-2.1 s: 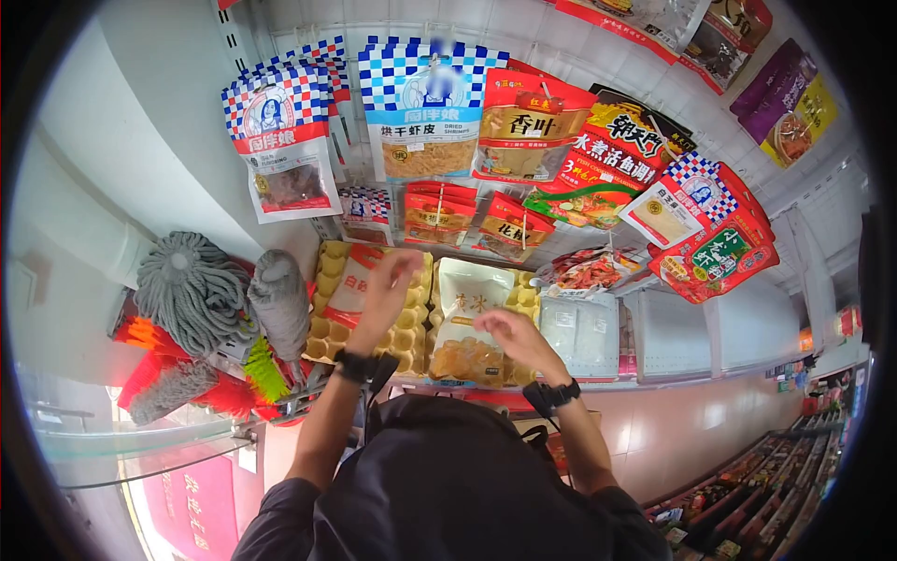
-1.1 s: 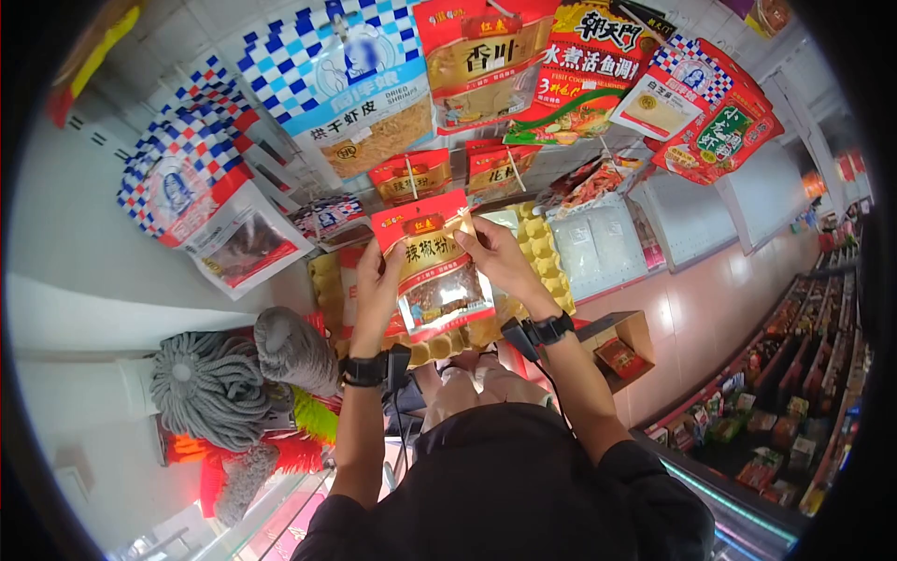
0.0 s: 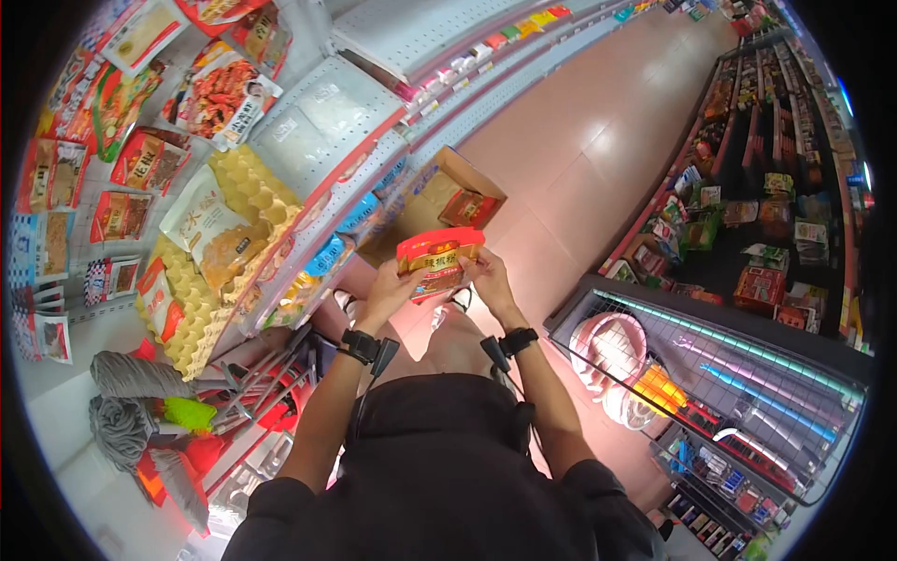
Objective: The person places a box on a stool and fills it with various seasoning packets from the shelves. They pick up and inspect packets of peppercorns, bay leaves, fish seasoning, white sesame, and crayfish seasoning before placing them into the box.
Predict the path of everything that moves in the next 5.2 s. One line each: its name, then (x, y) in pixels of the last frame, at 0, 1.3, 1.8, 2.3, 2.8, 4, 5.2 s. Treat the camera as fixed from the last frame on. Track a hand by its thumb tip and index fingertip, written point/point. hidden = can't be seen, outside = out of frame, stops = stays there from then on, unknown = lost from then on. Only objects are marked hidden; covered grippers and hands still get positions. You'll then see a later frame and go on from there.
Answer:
red chili powder packet: (439, 264) (461, 208) stops
red chili powder packet: (121, 217) (121, 217) (121, 217) (121, 217) (121, 217) (117, 257) (204, 286)
red chili powder packet: hidden hidden hidden hidden hidden (93, 232) (122, 286)
left hand: (422, 268)/(417, 260) (427, 221)/(437, 223) (239, 277)/(241, 269) (120, 261)/(110, 257) (128, 242)/(112, 240) (102, 267)/(105, 261) (123, 300)/(125, 290)
right hand: (461, 257)/(455, 250) (488, 234)/(481, 234) (364, 256)/(350, 258) (195, 267)/(193, 266) (194, 259)/(194, 255) (165, 262)/(169, 251) (209, 299)/(216, 279)

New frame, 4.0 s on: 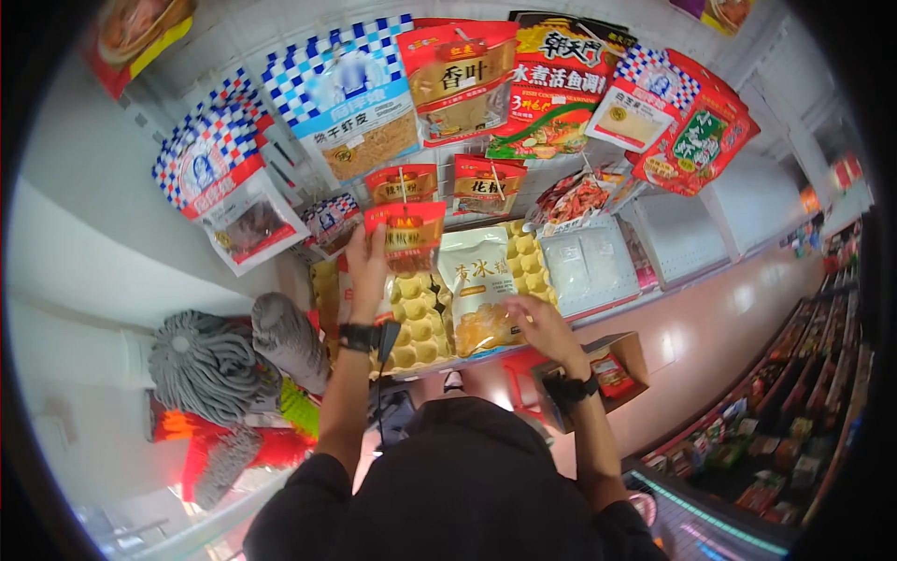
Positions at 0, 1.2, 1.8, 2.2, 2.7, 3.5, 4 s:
red chili powder packet: (405, 236) (547, 363) (640, 408) (630, 367) (610, 370) stops
red chili powder packet: (401, 185) (455, 295) (644, 412) (632, 369) hidden hidden hidden
left hand: (385, 229)/(385, 224) (423, 300)/(423, 289) (623, 417)/(621, 414) (610, 372)/(608, 366) (604, 382)/(599, 377) (535, 409)/(536, 404) (553, 303)/(552, 297)
right hand: (509, 313)/(506, 302) (557, 382)/(554, 365) (652, 417)/(656, 397) (671, 422)/(670, 412) (662, 450)/(660, 443) (637, 409)/(629, 405) (605, 404)/(599, 400)

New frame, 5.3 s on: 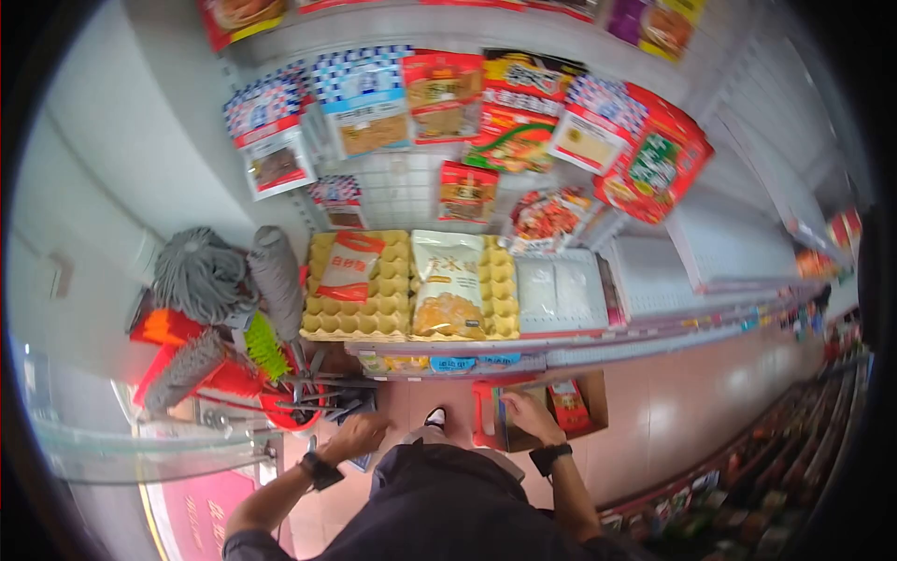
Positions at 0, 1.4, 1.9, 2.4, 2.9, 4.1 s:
red peppercorn packet: (465, 194) (465, 194) (461, 206) (468, 227) (452, 263) (510, 315)
red peppercorn packet: hidden hidden hidden (482, 173) (482, 173) (472, 229)
left hand: (388, 428)/(393, 424) (441, 213)/(433, 193) (445, 208)/(441, 201) (457, 237)/(459, 227) (458, 206)/(452, 195) (446, 237)/(452, 223)
right hand: (510, 403)/(505, 398) (494, 264)/(498, 240) (475, 220)/(478, 218) (487, 238)/(487, 234) (480, 268)/(487, 270) (527, 315)/(525, 305)

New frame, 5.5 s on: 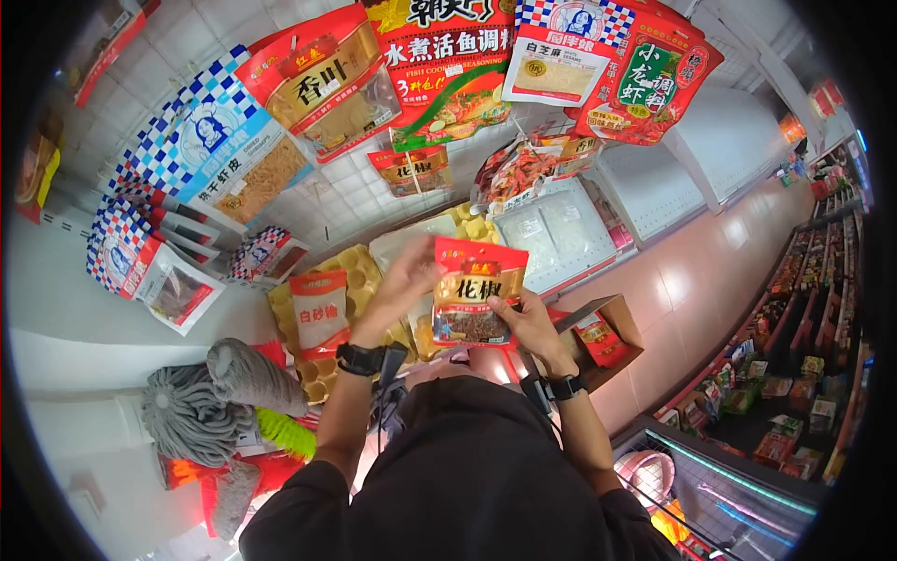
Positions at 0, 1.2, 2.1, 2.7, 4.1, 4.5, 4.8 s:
red peppercorn packet: (476, 293) (522, 330) (609, 335) stops
red peppercorn packet: (467, 286) (628, 366) hidden hidden hidden hidden hidden
red peppercorn packet: (412, 171) (555, 352) hidden hidden hidden hidden hidden
left hand: (437, 262)/(430, 233) (534, 350)/(524, 333) (596, 337)/(580, 335) (584, 347)/(594, 328) (351, 330)/(358, 322) (382, 337)/(388, 327) (429, 338)/(435, 328)
right hand: (492, 300)/(488, 295) (608, 366)/(597, 350) (654, 439)/(655, 431) (646, 441)/(639, 437) outside outside outside

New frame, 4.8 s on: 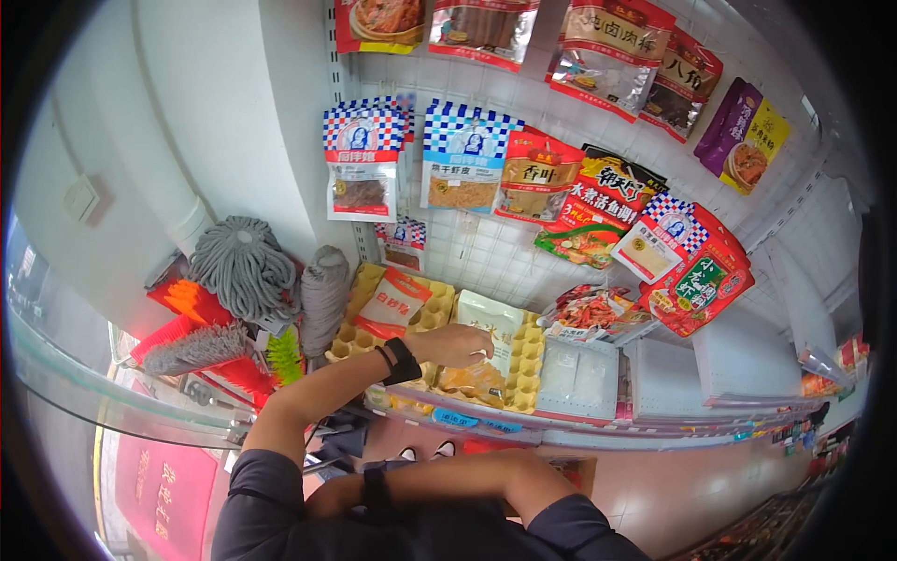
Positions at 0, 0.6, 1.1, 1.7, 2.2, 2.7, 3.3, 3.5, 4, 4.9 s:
checkered peppercorn packet: (402, 243) (402, 243) (402, 243) (402, 243) (402, 243) (402, 243) (406, 249) (406, 252) (401, 287) (334, 330)
checkered peppercorn packet: hidden hidden hidden hidden hidden hidden hidden hidden (410, 231) (381, 261)
left hand: (480, 358)/(486, 356) (513, 307)/(515, 308) (427, 372)/(435, 370) (450, 297)/(456, 294) (561, 321)/(564, 306) (436, 302)/(441, 297) (366, 354)/(371, 347) (384, 276)/(372, 258) (393, 291)/(389, 275) (329, 328)/(328, 317)
right hand: (308, 527)/(295, 525) (404, 510)/(368, 519) (513, 396)/(504, 390) (520, 334)/(513, 322) (611, 347)/(618, 335) (509, 338)/(501, 331) (418, 267)/(424, 253) (415, 259)/(419, 256) (422, 284)/(420, 287) (394, 271)/(396, 269)

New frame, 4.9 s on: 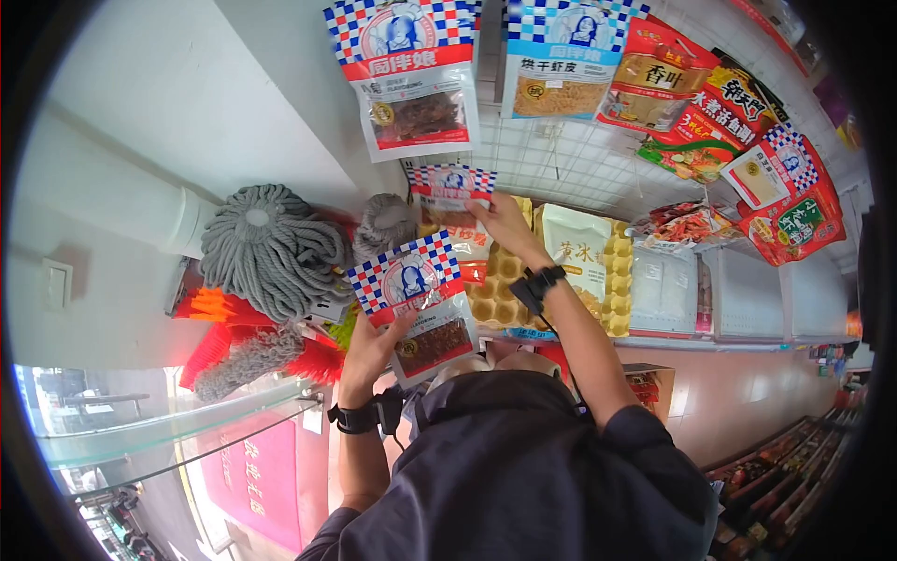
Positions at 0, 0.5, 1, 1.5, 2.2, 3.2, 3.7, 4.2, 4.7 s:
checkered peppercorn packet: (415, 307) (533, 321) (699, 432) (711, 502) (718, 509) (706, 454) (672, 441) (675, 412) (660, 385)
checkered peppercorn packet: (453, 196) (636, 354) (706, 494) (714, 531) (722, 529) (720, 458) (684, 443) (684, 414) (669, 385)
left hand: (412, 315)/(405, 295) (520, 317)/(521, 294) (697, 420)/(701, 403) (713, 496)/(723, 471) (717, 504)/(721, 493) (698, 460)/(706, 444) (651, 417)/(654, 398) (654, 404)/(651, 392) (649, 385)/(638, 383)
right hand: (470, 204)/(470, 198) (645, 373)/(645, 359) (695, 499)/(695, 488) (703, 529)/(704, 520) (713, 527)/(712, 519) (701, 461)/(707, 453) (670, 452)/(665, 452) (678, 423)/(666, 419) (653, 399)/(644, 398)

